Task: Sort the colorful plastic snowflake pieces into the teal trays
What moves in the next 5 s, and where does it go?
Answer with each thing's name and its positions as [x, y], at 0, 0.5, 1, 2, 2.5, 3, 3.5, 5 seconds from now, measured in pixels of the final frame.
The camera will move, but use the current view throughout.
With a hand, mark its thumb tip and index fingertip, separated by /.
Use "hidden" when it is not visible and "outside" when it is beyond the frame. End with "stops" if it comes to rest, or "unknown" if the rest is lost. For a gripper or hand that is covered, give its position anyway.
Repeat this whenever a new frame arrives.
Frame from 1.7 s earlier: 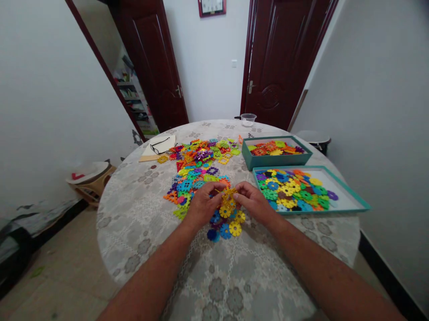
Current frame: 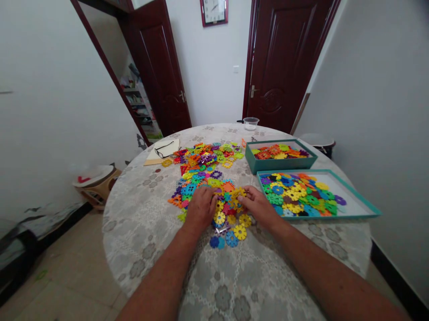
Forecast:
bunch of yellow snowflake pieces: [238, 195] [241, 196] [239, 199] [234, 198] [257, 173] [262, 152] stops
left hand: [218, 198]/[221, 193] [219, 199]/[221, 196] [207, 188]/[208, 191] [224, 199]/[227, 201] [218, 197]/[222, 196] [203, 192]/[205, 185] [210, 199]/[214, 193] [214, 195]/[213, 197]
right hand: [238, 198]/[237, 195] [242, 201]/[240, 199] [239, 204]/[237, 201] [235, 204]/[233, 192] [255, 173]/[257, 169] [270, 151]/[270, 143] [240, 193]/[234, 187] [235, 202]/[225, 196]

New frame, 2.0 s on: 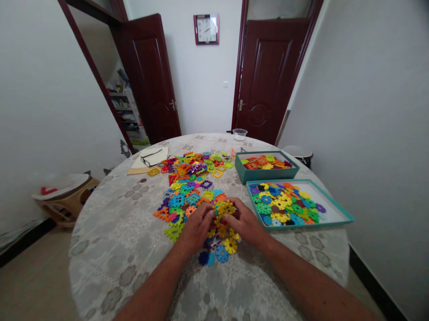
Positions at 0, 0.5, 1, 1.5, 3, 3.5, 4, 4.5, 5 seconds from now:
bunch of yellow snowflake pieces: [225, 210] [247, 183] [251, 162] stops
bunch of purple and orange snowflake pieces: hidden hidden hidden hidden [217, 211] [225, 203] [218, 209] [233, 203] [231, 205]
left hand: [215, 211]/[218, 213] [210, 208]/[213, 208] [194, 204]/[196, 196] [201, 211]/[204, 205] [205, 206]/[204, 209] [204, 205]/[200, 212] [212, 210]/[207, 221] [214, 240]/[215, 239] [211, 254]/[211, 249]
right hand: [226, 216]/[224, 203] [245, 183]/[247, 180] [258, 162]/[259, 154] [231, 204]/[224, 198] [226, 213]/[216, 207] [230, 199]/[224, 193] [222, 207]/[220, 198] [229, 202]/[227, 197] [229, 205]/[227, 198]

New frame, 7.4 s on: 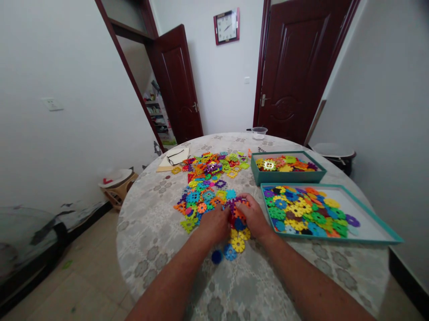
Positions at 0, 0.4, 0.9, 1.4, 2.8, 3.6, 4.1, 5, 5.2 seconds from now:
bunch of purple and orange snowflake pieces: [238, 204] [237, 205] [245, 204] [249, 202] [234, 213] [226, 221] [274, 175] [305, 165] [305, 165]
left hand: [231, 221]/[230, 211] [227, 222]/[228, 216] [228, 227]/[231, 215] [229, 223]/[227, 210] [220, 207]/[224, 212] unknown
right hand: [238, 202]/[238, 199] [236, 204]/[236, 200] [243, 202]/[243, 198] [248, 197]/[250, 194] [232, 213]/[232, 202] [223, 224]/[221, 213] [272, 174]/[273, 168] [239, 210]/[234, 206] [229, 218]/[224, 217]

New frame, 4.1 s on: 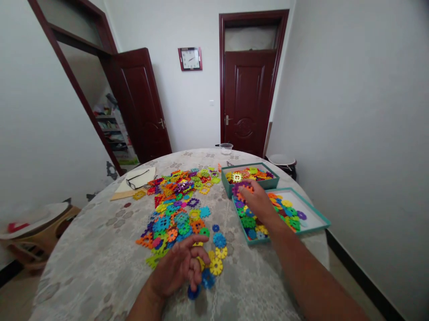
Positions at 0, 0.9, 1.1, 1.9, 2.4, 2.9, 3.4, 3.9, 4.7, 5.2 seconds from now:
bunch of purple and orange snowflake pieces: [243, 188] [265, 176] stops
bunch of green, blue and orange snowflake pieces: hidden hidden hidden [198, 231] [202, 239] [209, 224] [214, 224] [212, 227] [209, 233] [212, 233]
left hand: [183, 242]/[205, 241] [180, 258]/[199, 250] [180, 265]/[201, 258] [184, 230]/[184, 217] [188, 239]/[186, 228] [190, 236]/[187, 213] [195, 232]/[195, 219] [200, 221]/[196, 218] [205, 241]/[207, 231] [172, 233]/[170, 221]
right hand: [240, 188]/[241, 182] [214, 230]/[209, 227] [204, 241]/[200, 242] [201, 241]/[197, 231] [199, 244]/[198, 235] [212, 218]/[207, 215] [213, 224]/[213, 211] [214, 230]/[209, 220] [211, 225]/[207, 218] [207, 232]/[206, 222]

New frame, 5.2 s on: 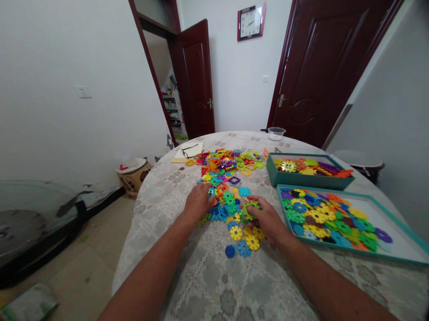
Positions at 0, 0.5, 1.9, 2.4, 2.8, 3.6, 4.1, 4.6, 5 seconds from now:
bunch of green, blue and orange snowflake pieces: [251, 210] [250, 211] [324, 169] stops
lime green snowflake pieces: [204, 217] [204, 217] [201, 214] [202, 216] [204, 214] [216, 214] [214, 217] stops
left hand: [214, 198]/[213, 188] [214, 196]/[212, 188] [203, 219]/[204, 207] [197, 226]/[205, 207] [199, 225]/[204, 212] [216, 221]/[218, 210] [215, 220]/[217, 219] [217, 212]/[219, 222] [215, 213]/[216, 217]
right hand: [247, 207]/[246, 198] [247, 209]/[244, 203] [331, 162]/[335, 157] [299, 181]/[294, 180] [232, 218]/[225, 210] [233, 215]/[230, 213] [227, 219]/[224, 204] [227, 219]/[224, 211] [228, 217]/[228, 211]

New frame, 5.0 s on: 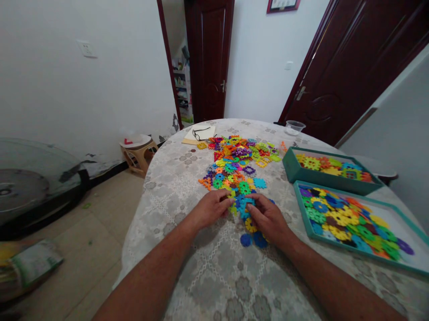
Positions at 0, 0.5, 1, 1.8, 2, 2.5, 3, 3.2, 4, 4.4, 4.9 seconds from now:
bunch of blue snowflake pieces: [245, 206] [247, 207] [245, 207] [247, 200] [262, 184] [329, 164] [330, 171] stops
lime green snowflake pieces: [232, 204] [205, 185] [207, 184] [206, 179] [207, 174] [204, 177] [211, 186] hidden hidden hidden hidden
left hand: [235, 199]/[233, 204] [202, 190]/[209, 184] [204, 185]/[208, 178] [207, 180]/[206, 179] [206, 177]/[205, 177] [205, 178]/[206, 178] [208, 191]/[211, 188] [209, 192]/[211, 189] [205, 189]/[209, 185] [208, 195]/[209, 189] [207, 187]/[204, 184]
right hand: [248, 205]/[245, 199] [252, 206]/[247, 201] [249, 208]/[245, 202] [255, 203]/[248, 191] [266, 193]/[261, 181] [335, 159]/[336, 150] [227, 186]/[221, 176] [214, 191]/[208, 183] [207, 167]/[208, 166] [206, 166]/[209, 167] [211, 169]/[214, 169]

